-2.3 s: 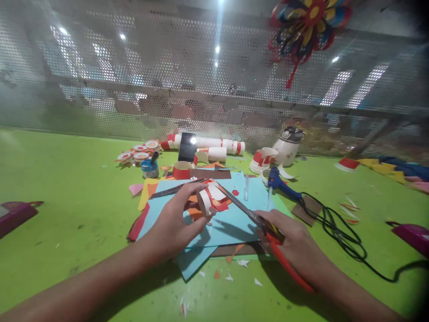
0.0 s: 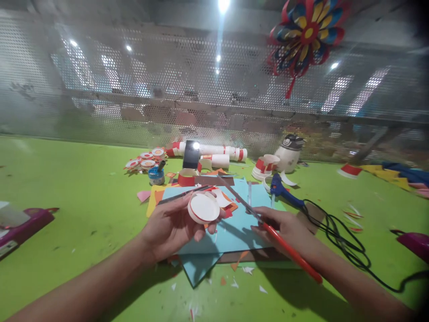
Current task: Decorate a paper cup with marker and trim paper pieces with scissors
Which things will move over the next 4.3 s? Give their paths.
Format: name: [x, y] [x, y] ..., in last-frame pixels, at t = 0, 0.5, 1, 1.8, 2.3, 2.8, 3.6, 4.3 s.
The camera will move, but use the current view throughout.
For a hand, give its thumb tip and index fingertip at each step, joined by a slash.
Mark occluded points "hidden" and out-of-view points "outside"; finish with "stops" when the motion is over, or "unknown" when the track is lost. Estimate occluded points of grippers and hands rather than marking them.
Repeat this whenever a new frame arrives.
round white and red paper cup base: [204, 208] [204, 209] [211, 216] [215, 219] [216, 214] [211, 211] [206, 214] [206, 213]
left hand: [196, 195]/[216, 198] [198, 196]/[210, 199] [206, 202]/[218, 201] [216, 222]/[222, 205] [221, 228]/[219, 199] [216, 220]/[214, 198] [213, 220]/[208, 200] [216, 221]/[205, 203]
right hand: [254, 227]/[246, 218] [257, 230]/[249, 224] [260, 225]/[254, 216] [256, 223]/[254, 212] [254, 224]/[252, 214] [255, 225]/[252, 215] [254, 227]/[250, 217] [255, 228]/[250, 219]

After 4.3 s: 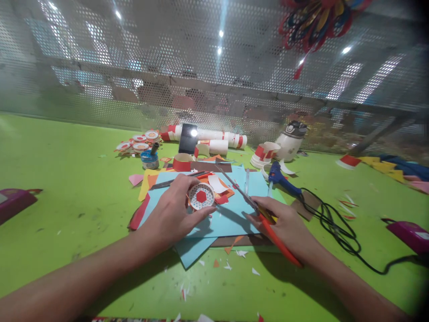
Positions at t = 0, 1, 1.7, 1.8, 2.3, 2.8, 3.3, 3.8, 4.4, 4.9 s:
round white and red paper cup base: [201, 198] [199, 191] [196, 189] [193, 187] [185, 185] [184, 183] [182, 183] [186, 183] [191, 187] [191, 187]
left hand: [211, 206]/[200, 187] [209, 199]/[200, 178] [206, 195]/[198, 182] [206, 193]/[197, 183] [201, 186]/[190, 184] [199, 184]/[187, 181] [201, 183]/[191, 181] [195, 179]/[195, 174] [186, 176]/[195, 170] [187, 176]/[195, 178]

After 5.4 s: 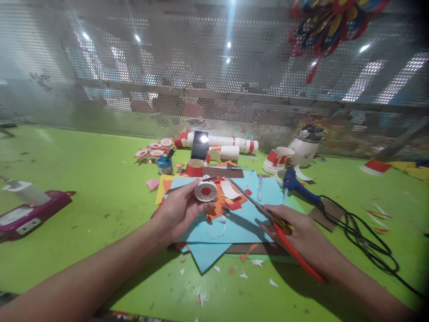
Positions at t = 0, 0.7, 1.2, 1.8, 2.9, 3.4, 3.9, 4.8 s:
round white and red paper cup base: [206, 191] [206, 192] [208, 194] [216, 193] [215, 189] [195, 180] [207, 187] [209, 190]
large red-handled scissors: [273, 223] [273, 224] [273, 223] [280, 226] [272, 235] [272, 234] [280, 238] [275, 243]
left hand: [201, 181]/[210, 183] [201, 181]/[211, 184] [205, 182]/[213, 187] [224, 205]/[219, 173] [216, 200]/[217, 172] [205, 189]/[209, 173] [208, 202]/[216, 177] [212, 206]/[218, 180]
right hand: [264, 223]/[258, 214] [263, 224]/[258, 215] [264, 224]/[258, 214] [268, 224]/[262, 214] [263, 235]/[253, 229] [263, 235]/[254, 229] [266, 240]/[259, 238] [264, 250]/[257, 247]

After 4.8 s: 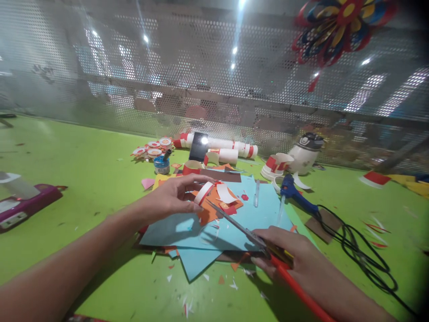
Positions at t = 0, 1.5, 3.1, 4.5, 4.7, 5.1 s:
large red-handled scissors: [268, 252] [267, 256] [276, 259] stops
left hand: [205, 210]/[213, 183] [207, 211]/[214, 188] [206, 213]/[216, 190] stops
right hand: [256, 259]/[249, 256] [254, 260]/[248, 257] [257, 266]/[252, 273] [257, 267]/[258, 278] [259, 263]/[259, 278] [263, 271]/[258, 279]

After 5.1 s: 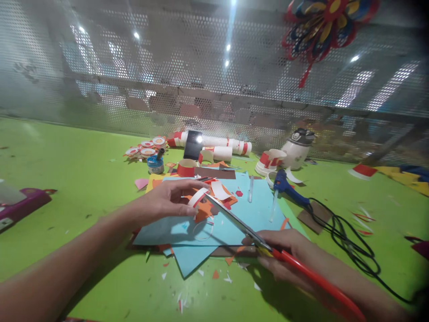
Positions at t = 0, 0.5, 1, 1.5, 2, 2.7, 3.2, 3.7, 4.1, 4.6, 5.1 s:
large red-handled scissors: [269, 251] [268, 248] [260, 243] stops
left hand: [199, 211]/[209, 188] [198, 210]/[205, 185] [211, 203]/[201, 179] [211, 205]/[202, 182] [211, 206]/[202, 182] [208, 204]/[201, 183] [206, 203]/[202, 184] [204, 204]/[202, 184] [206, 204]/[203, 183] [206, 206]/[206, 188] [208, 207]/[204, 189]
right hand: [255, 263]/[251, 271] [258, 260]/[247, 264] [257, 255]/[240, 246] [252, 252]/[239, 241] [256, 256]/[239, 238] [255, 255]/[239, 242] [257, 250]/[243, 230] [252, 251]/[240, 234] [253, 255]/[241, 237] [255, 256]/[242, 251] [255, 250]/[242, 236]

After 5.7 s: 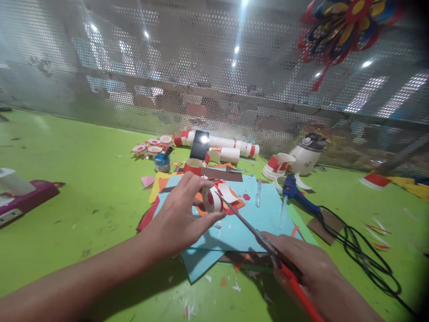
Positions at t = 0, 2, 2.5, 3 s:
round white and red paper cup base: [212, 199] [210, 203] [209, 205] [208, 209]
large red-handled scissors: [273, 254] hidden hidden [296, 272]
left hand: [220, 212]/[216, 191] [206, 221]/[226, 188] [205, 224]/[225, 190] [203, 228]/[222, 197]

